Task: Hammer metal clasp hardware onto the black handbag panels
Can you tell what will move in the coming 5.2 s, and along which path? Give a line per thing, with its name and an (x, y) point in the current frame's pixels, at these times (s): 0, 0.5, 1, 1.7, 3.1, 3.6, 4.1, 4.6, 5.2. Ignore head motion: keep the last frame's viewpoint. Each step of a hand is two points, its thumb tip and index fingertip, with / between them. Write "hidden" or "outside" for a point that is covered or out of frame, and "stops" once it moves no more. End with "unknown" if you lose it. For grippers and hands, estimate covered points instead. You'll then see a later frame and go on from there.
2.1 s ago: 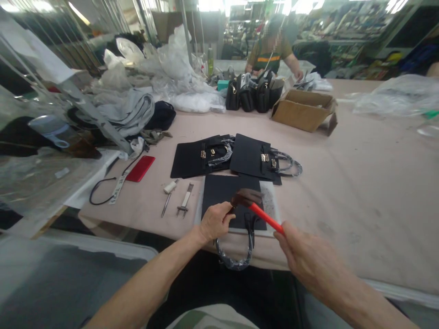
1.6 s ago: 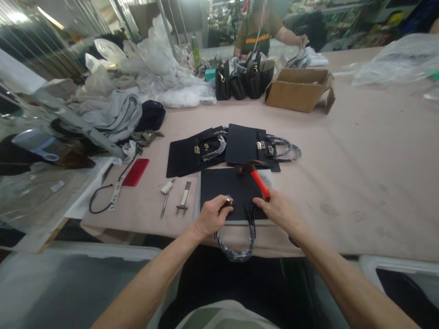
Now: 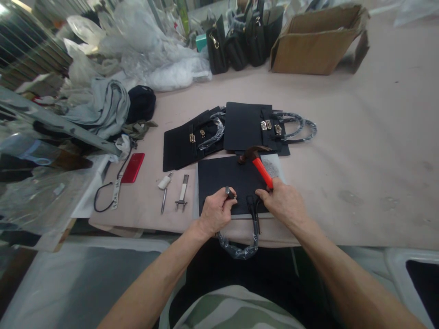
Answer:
claw hammer with red and black handle: (261, 168) (302, 153) (277, 166) (261, 174) stops
flat dark steel punch: (230, 194) (232, 194) (232, 195) (204, 184) hidden (142, 199) stops
punch wrapped in white tape: (164, 182) (164, 182) (164, 182) (164, 182) (163, 178) (215, 196) (219, 188) (223, 191) (223, 192)
left hand: (232, 198)/(236, 197) (234, 200)/(238, 199) (234, 201)/(237, 200) (216, 185)/(217, 184) (164, 182)/(161, 181) (218, 201)/(216, 193) (224, 185)/(220, 181) (219, 185)/(225, 187) (227, 195)/(223, 185)
right hand: (259, 188)/(268, 188) (296, 193)/(308, 210) unknown

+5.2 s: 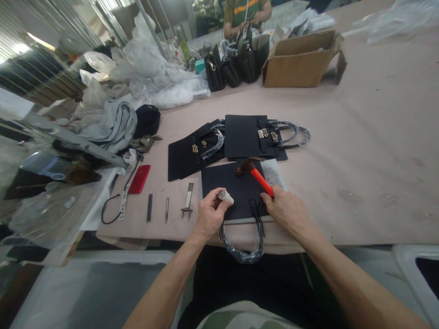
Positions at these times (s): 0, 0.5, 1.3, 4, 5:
punch wrapped in white tape: (226, 196) (228, 200) (216, 192) (160, 198) (149, 169)
left hand: (231, 200)/(226, 190) (233, 205)/(231, 195) (216, 189)/(215, 187) (171, 193)/(174, 197) unknown

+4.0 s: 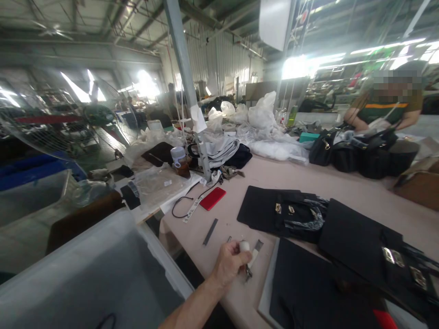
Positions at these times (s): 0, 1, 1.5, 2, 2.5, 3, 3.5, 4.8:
punch wrapped in white tape: (245, 249) (247, 214) (247, 199) (248, 239) (274, 258) (321, 309) (324, 318) (326, 325)
crumpled olive-brown rag: (230, 173) (237, 177) (240, 179) stops

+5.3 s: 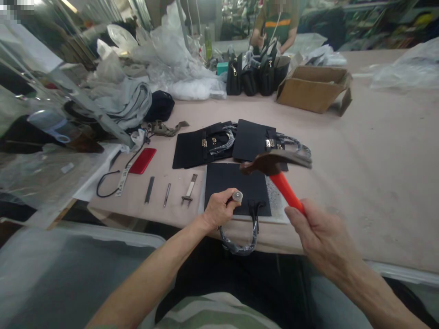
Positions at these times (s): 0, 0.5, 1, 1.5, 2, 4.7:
claw hammer with red and black handle: (285, 188) (268, 209) (294, 197) (303, 201) stops
punch wrapped in white tape: (237, 196) (237, 199) (238, 198) (237, 198) (207, 165) (179, 172)
left hand: (237, 202)/(239, 201) (238, 203)/(240, 204) (238, 203)/(240, 203) (240, 204)/(243, 198) (216, 166)/(210, 163) (202, 211)/(205, 205)
right hand: (286, 209)/(296, 224) (290, 216)/(303, 232) (293, 215)/(304, 231) (270, 206)/(272, 193) (245, 214)/(248, 194) (299, 151)/(302, 153)

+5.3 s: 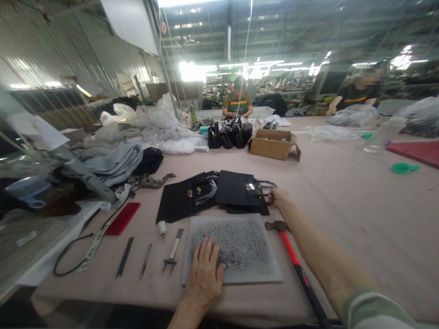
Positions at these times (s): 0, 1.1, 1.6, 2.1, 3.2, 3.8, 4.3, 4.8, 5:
two-pronged metal punch: (174, 249) (174, 249) (174, 249) (173, 239) (169, 241) (183, 245) (187, 243) (189, 249) (192, 249)
black handbag panel with handle and metal clasp: (237, 188) (219, 241) stops
left hand: (217, 263)/(218, 245) (200, 267)/(200, 253) (200, 275)/(198, 254) (174, 253)/(177, 245) (180, 246)/(180, 241) (189, 250)/(193, 246) (193, 249)/(196, 249) (194, 255)/(197, 253) (194, 257)/(198, 253)
right hand: (267, 181)/(269, 185) (225, 320)/outside (230, 274)/(229, 247) (228, 273)/(225, 251) stops

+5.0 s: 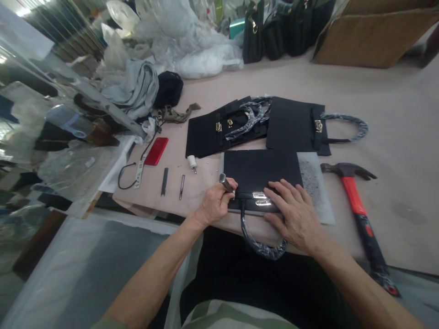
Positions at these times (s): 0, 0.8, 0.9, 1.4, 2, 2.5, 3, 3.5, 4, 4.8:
claw hammer with red and black handle: (353, 195) (356, 194) (373, 169) (372, 131) (298, 185) (373, 197) (374, 202) stops
two-pronged metal punch: (227, 185) (233, 181) (232, 183) (235, 181) (234, 186) (230, 186) (213, 184) (268, 178) stops
left hand: (231, 192)/(236, 190) (232, 194)/(237, 192) (232, 194)/(237, 192) (233, 194)/(237, 193) (232, 194)/(238, 193) (232, 195)/(238, 191) (228, 191)/(231, 187) (286, 187)/(288, 183) (288, 187)/(293, 184) (288, 189)/(293, 186)
right hand: (267, 210)/(264, 191) (344, 208)/(356, 209) (359, 187)/(364, 198) (330, 204)/(339, 215) (312, 211)/(336, 229) (365, 207)/(366, 209) (298, 208)/(299, 193) (299, 207)/(300, 200) (300, 207)/(302, 203) (299, 207)/(302, 203)

